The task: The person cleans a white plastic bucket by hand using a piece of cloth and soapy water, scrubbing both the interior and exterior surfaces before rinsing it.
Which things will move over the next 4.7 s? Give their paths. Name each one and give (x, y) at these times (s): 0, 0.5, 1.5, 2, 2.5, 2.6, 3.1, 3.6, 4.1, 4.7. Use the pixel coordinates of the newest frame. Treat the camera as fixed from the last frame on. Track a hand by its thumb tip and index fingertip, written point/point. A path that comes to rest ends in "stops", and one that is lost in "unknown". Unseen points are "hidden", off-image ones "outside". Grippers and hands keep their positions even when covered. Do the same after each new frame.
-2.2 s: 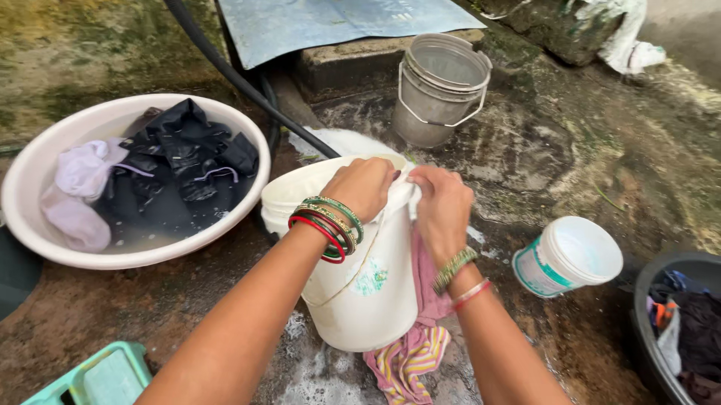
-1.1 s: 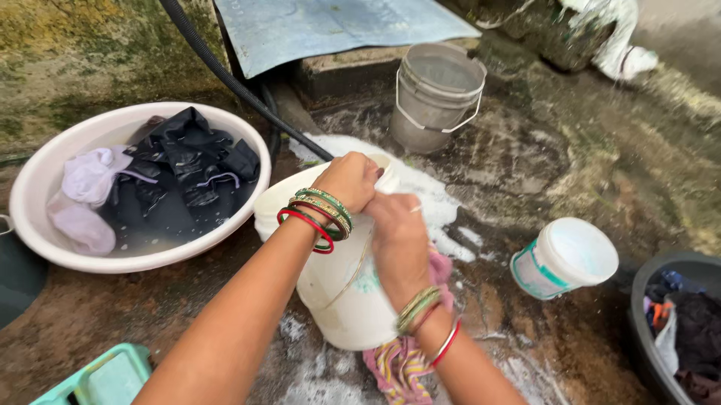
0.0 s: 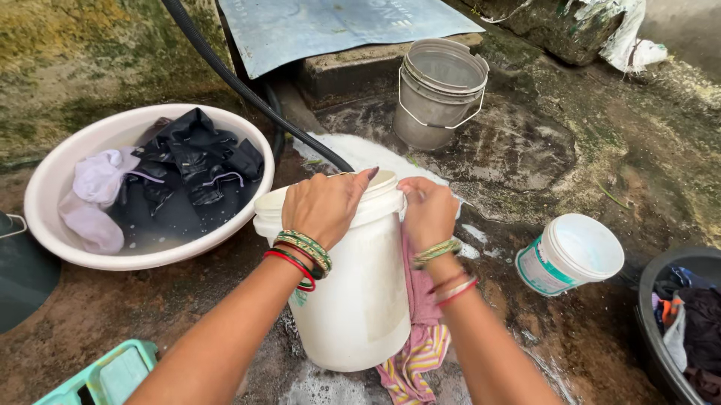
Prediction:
large white plastic bucket: (341, 273) (338, 274) (333, 276) (320, 284) (352, 262) (353, 259) (349, 256) (349, 251) (344, 248) (334, 245)
pink cloth with yellow stripes: (420, 321) (422, 308) (427, 311) (416, 338) (422, 321) (426, 308) (416, 332) (417, 327) (407, 335) (414, 317)
left hand: (370, 173)/(347, 199) (365, 172)/(341, 202) (364, 172)/(344, 202) (380, 180)/(358, 210) (376, 176)/(352, 210) (376, 176)/(353, 210) (371, 162)/(349, 196) (363, 159)/(348, 191) (359, 157)/(345, 179) (347, 174)/(317, 173)
right hand: (406, 190)/(399, 188) (423, 188)/(417, 182) (380, 208)/(372, 197) (387, 209)/(382, 201) (417, 188)/(414, 182) (421, 179)/(419, 174) (399, 212)/(386, 199) (405, 185)/(398, 177) (384, 197)/(382, 171) (404, 254)/(425, 233)

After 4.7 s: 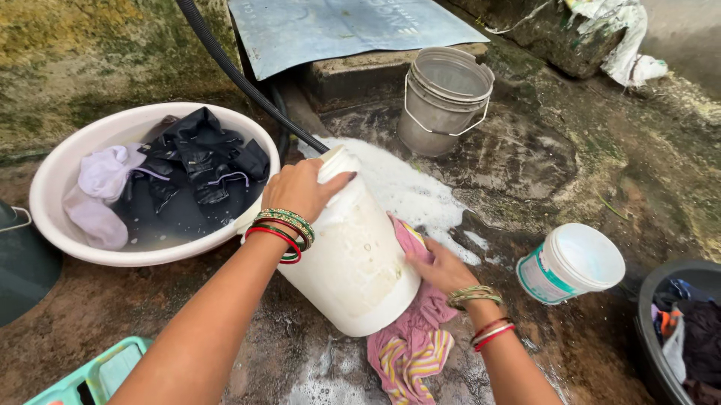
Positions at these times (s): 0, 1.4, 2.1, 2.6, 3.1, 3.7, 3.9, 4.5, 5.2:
large white plastic bucket: (338, 247) (330, 246) (333, 246) (330, 249) (333, 248) (335, 246) (332, 245) (328, 237) (320, 231)
pink cloth with yellow stripes: (416, 321) (421, 299) (415, 307) (410, 315) (418, 309) (416, 316) (410, 320) (411, 298) (402, 311)
left hand: (353, 177)/(323, 176) (355, 165)/(339, 179) (356, 166)/(340, 178) (349, 169)/(337, 179) (358, 168)/(341, 181) (359, 165)/(343, 179) (355, 164)/(340, 180) (339, 163)/(330, 169) (346, 159)/(347, 165)
right hand: (406, 258)/(428, 237) (372, 231)/(367, 198) (374, 217)/(366, 194) (370, 202)/(366, 192) (365, 216)/(364, 206) (373, 203)/(373, 195) (375, 203)/(382, 190) (362, 229)/(364, 197) (373, 196)/(365, 176)

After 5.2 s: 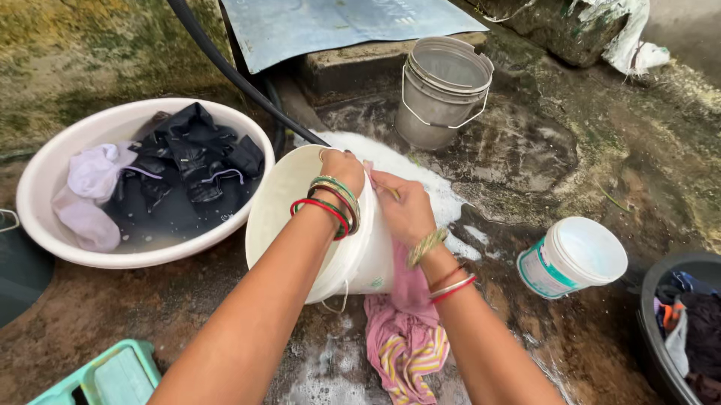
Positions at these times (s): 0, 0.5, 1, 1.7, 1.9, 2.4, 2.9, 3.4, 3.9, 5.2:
large white plastic bucket: (323, 227) (344, 228) (342, 224) (334, 222) (333, 220) (341, 210) (336, 227) (327, 224) (336, 223) (351, 199)
pink cloth with yellow stripes: (407, 309) (424, 302) (415, 311) (409, 319) (411, 304) (410, 305) (407, 318) (397, 323) (405, 314) (411, 319)
left hand: (350, 155)/(351, 161) (366, 145)/(351, 153) (386, 148)/(370, 155) (365, 142)/(347, 153) (371, 137)/(352, 150) (373, 183)/(382, 185) (350, 154)/(332, 157) (356, 139)/(336, 152) (373, 141)/(348, 151) (417, 187)/(403, 166)
right hand: (378, 192)/(370, 173) (423, 179)/(414, 169) (407, 176)/(407, 177) (384, 200)/(385, 200) (386, 169)/(386, 167) (402, 163)/(401, 162) (371, 201)/(367, 192) (380, 204)/(377, 196) (395, 179)/(389, 172) (416, 198)/(410, 192)

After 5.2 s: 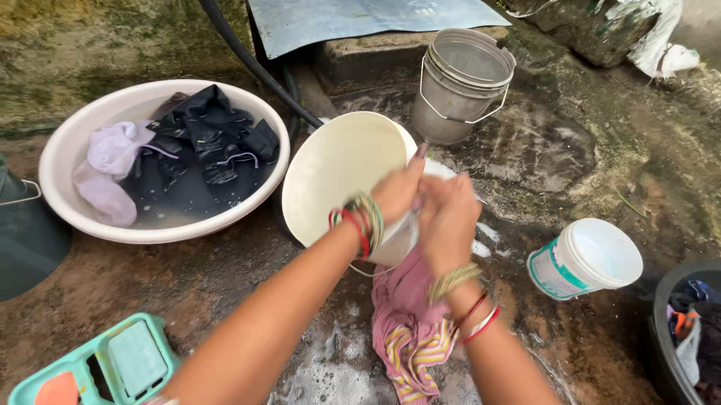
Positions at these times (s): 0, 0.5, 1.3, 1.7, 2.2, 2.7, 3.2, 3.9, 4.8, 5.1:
large white plastic bucket: (355, 189) (353, 198) (369, 194) (365, 212) (369, 214) (364, 217) (366, 218) (368, 221) (355, 228) (336, 230)
pink cloth with yellow stripes: (411, 309) (411, 315) (416, 306) (417, 316) (417, 317) (452, 263) (425, 285) (425, 293) (415, 303) (411, 292)
left hand: (421, 179)/(408, 158) (411, 152)/(417, 198) (383, 152)/(373, 167) (331, 144)/(325, 162) (335, 154)/(329, 156) (343, 148)/(346, 153) (365, 143)/(354, 144) (370, 159)/(361, 162) (358, 150)/(347, 154) (350, 138)/(338, 146)
right hand: (421, 190)/(415, 183) (423, 192)/(420, 187) (471, 196)/(465, 191) (440, 269)/(451, 243) (451, 283)/(453, 297) (485, 153)/(474, 148) (406, 177)/(404, 163) (417, 164)/(402, 164) (411, 219)/(410, 208) (393, 236)/(388, 212)

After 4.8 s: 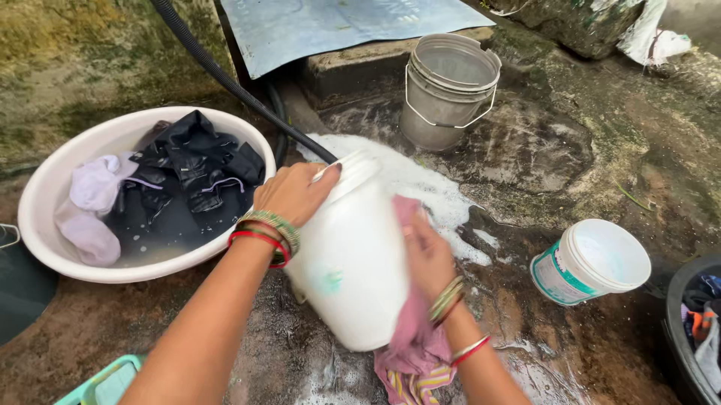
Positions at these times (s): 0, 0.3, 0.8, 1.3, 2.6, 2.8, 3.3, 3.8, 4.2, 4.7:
large white plastic bucket: (344, 250) (323, 253) (352, 228) (344, 222) (352, 223) (342, 214) (354, 233) (354, 225) (363, 227) (410, 242)
pink cloth with yellow stripes: (415, 321) (405, 315) (415, 318) (414, 279) (410, 303) (419, 264) (418, 313) (415, 314) (416, 318) (447, 332)
left hand: (339, 169)/(330, 173) (329, 158)/(319, 166) (358, 170)/(344, 162) (344, 164)/(328, 159) (362, 185)/(350, 161) (349, 175)/(335, 153) (348, 189)/(344, 176) (381, 202)/(372, 199) (356, 196)/(348, 196) (317, 223)/(337, 221)
right hand: (403, 233)/(403, 221) (383, 256)/(376, 232) (405, 207)/(410, 197) (374, 180)/(375, 169) (400, 172)/(401, 164) (360, 238)/(367, 210) (425, 201)/(422, 197) (413, 190)/(410, 175) (464, 244)/(455, 248) (519, 204)/(504, 197)

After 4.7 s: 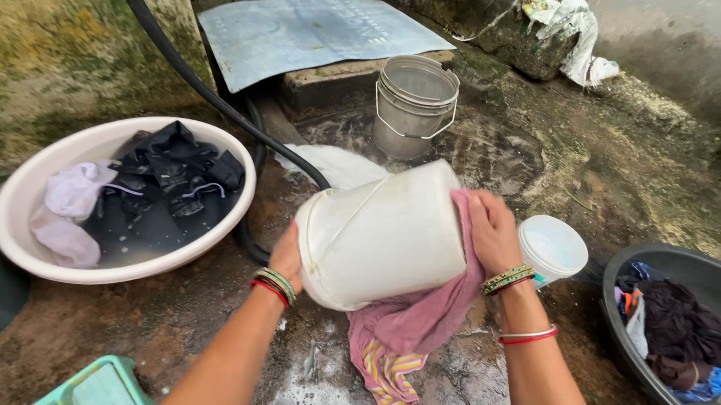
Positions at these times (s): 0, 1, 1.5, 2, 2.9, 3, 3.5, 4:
large white plastic bucket: (381, 236) (357, 228) (355, 226) (361, 229) (349, 232) (351, 237) stops
pink cloth with yellow stripes: (415, 315) (390, 295) (388, 298) (439, 239) (398, 288) (401, 281) (397, 287) (393, 293)
left hand: (293, 223)/(312, 221) (331, 170)/(333, 165) (323, 169)/(326, 165) (328, 172)/(330, 169) (322, 165)/(329, 169) (321, 164)/(331, 169) (308, 165)/(331, 165) (339, 170)/(348, 165)
right hand: (473, 197)/(461, 192) (376, 184)/(376, 173) (388, 220)/(384, 211) (499, 110)/(495, 93) (355, 174)/(344, 171) (349, 170)/(351, 166) (332, 173)/(331, 171) (326, 213)/(315, 207)

